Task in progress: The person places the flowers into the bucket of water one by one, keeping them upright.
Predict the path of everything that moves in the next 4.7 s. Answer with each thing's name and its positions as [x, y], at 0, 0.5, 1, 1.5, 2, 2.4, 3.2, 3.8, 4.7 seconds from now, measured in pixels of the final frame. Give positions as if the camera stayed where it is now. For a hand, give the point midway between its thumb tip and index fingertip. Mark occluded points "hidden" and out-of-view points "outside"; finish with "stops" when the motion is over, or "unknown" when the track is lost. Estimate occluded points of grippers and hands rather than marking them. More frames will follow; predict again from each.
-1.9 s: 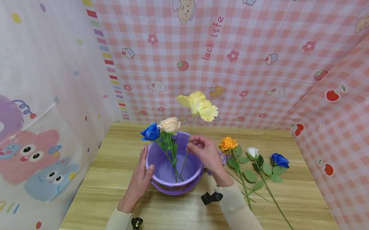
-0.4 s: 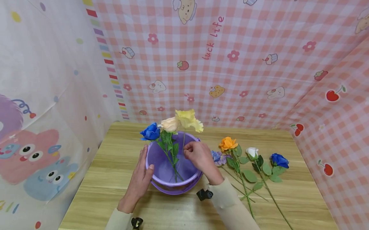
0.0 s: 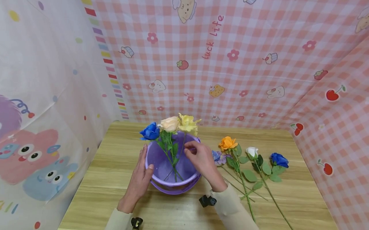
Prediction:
right hand: [184, 147] [193, 149] [211, 150] [232, 154] [248, 159] [258, 165] [263, 177] [261, 180] [262, 182]

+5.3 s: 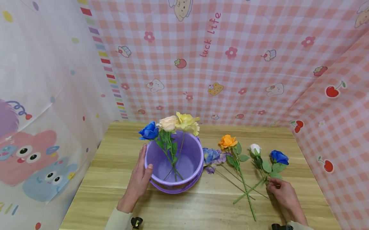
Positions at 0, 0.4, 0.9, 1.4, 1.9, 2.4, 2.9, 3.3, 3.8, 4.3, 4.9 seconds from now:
white rose: [255, 150] [259, 144] [264, 135] [271, 127] [273, 120] [273, 113] [262, 105] [250, 96] [239, 83] [219, 78] [201, 79]
right hand: [264, 179] [266, 178] [265, 170] [264, 163] [259, 158] [254, 154] [244, 147] [232, 141] [221, 133] [206, 127] [193, 126]

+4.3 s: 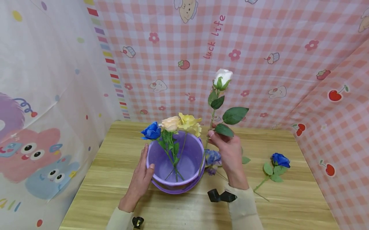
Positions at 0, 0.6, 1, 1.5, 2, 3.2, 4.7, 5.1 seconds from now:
white rose: [223, 80] [204, 80] [206, 83] [203, 88] [191, 98] [200, 122] stops
right hand: [209, 128] [195, 126] [191, 126] [188, 130] [185, 138] [204, 143] [247, 162] [244, 164]

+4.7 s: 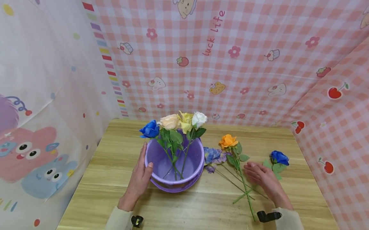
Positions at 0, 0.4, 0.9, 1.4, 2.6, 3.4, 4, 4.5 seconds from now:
orange rose: [228, 141] [228, 141] [225, 141] [225, 141] [242, 117] [255, 111] [272, 111] [291, 102]
right hand: [246, 160] [243, 162] [236, 164] [233, 167] [236, 148] [238, 142] [245, 140] [248, 136]

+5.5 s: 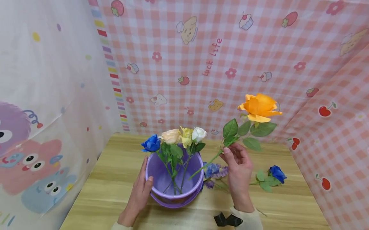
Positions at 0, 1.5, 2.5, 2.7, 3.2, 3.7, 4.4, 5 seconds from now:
orange rose: [259, 108] [195, 116] [186, 124] [182, 127] stops
right hand: [224, 145] [189, 154] [186, 156] [186, 156] [193, 158] [218, 160] [245, 168] [247, 178]

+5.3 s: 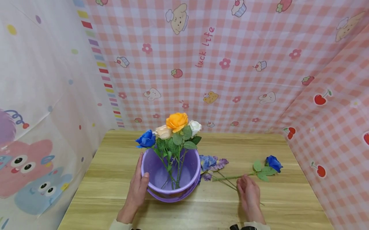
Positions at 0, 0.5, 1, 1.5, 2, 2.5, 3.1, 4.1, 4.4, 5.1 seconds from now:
blue rose: [274, 164] [274, 164] [275, 163] [275, 163] [276, 163] [278, 163] [284, 153] [275, 134] [273, 129] [267, 117]
right hand: [241, 171] [241, 174] [243, 170] [245, 168] [246, 170] [248, 170] [249, 167] [243, 159] [242, 156] [236, 151]

